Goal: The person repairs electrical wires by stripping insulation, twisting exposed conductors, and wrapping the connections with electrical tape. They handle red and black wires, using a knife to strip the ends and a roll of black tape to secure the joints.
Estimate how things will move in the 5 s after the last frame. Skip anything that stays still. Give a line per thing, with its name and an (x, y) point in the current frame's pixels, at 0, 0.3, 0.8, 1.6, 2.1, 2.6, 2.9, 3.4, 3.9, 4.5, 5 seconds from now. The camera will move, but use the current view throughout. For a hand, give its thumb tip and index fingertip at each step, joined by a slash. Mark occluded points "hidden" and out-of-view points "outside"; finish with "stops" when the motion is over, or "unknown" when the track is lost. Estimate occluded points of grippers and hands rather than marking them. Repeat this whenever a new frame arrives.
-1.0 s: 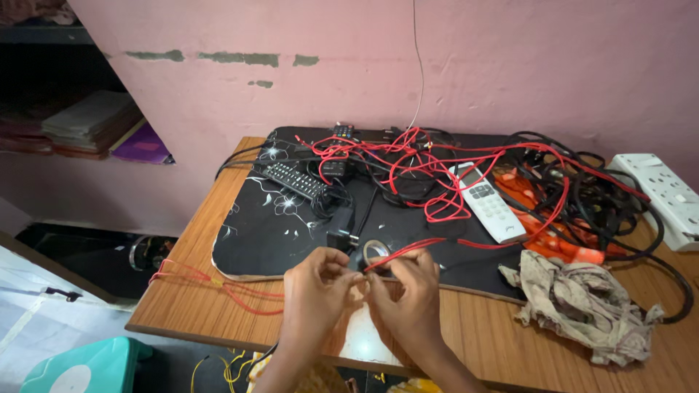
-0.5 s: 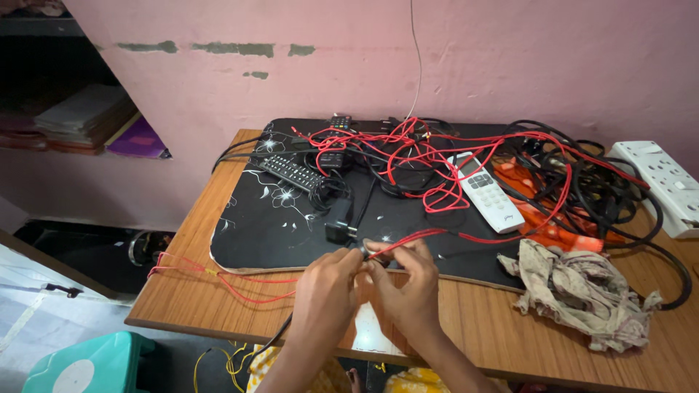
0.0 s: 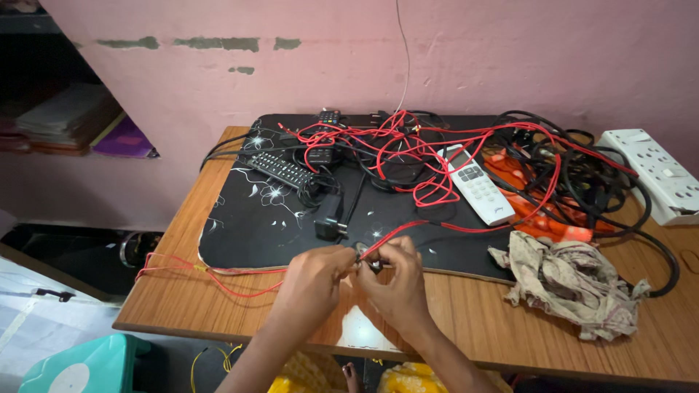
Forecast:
roll of black electrical tape: (370, 259) (375, 260) (373, 257) (398, 222) (409, 229) stops
long red wire with taped joints: (423, 223) (422, 225) (417, 224) (471, 264) (439, 259) (437, 217) (436, 236) (424, 242) (456, 229) (447, 262) (431, 280)
left hand: (338, 269)/(344, 266) (343, 273)/(350, 266) (353, 275)/(348, 270) (390, 302)/(387, 296) (348, 251)/(349, 246) (345, 245)/(345, 239) (354, 250)/(352, 246) (353, 259)/(353, 244) (291, 272)/(290, 270) (239, 276)/(243, 271) (248, 285)/(243, 267)
right hand: (363, 266)/(366, 259) (368, 265)/(375, 262) (370, 263)/(377, 263) (395, 206)/(394, 208) (400, 241)/(405, 222) (474, 248)/(459, 231) (461, 245)/(465, 223) (426, 246)/(429, 237) (571, 216)/(573, 210) (541, 247)/(536, 226) (299, 296)/(298, 272)

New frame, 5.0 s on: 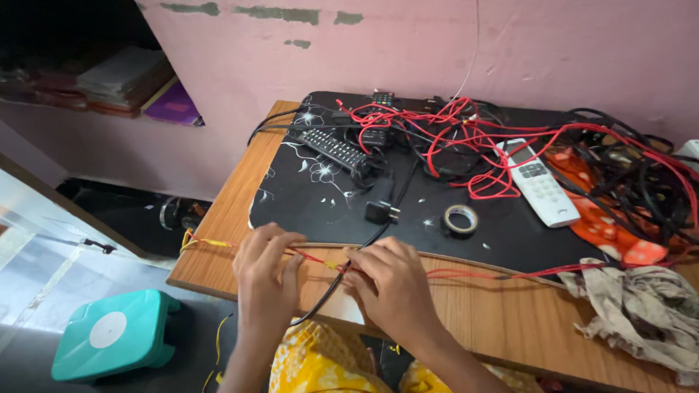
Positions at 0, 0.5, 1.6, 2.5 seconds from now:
long red wire with taped joints: (489, 276) (473, 281) (473, 288) (467, 280)
left hand: (298, 257)/(295, 238) (312, 275)/(311, 271) (309, 269)/(310, 272) (329, 263)/(332, 265)
right hand: (347, 274)/(348, 250) (337, 274)/(342, 268) (323, 277)/(329, 274) (341, 264)/(341, 271)

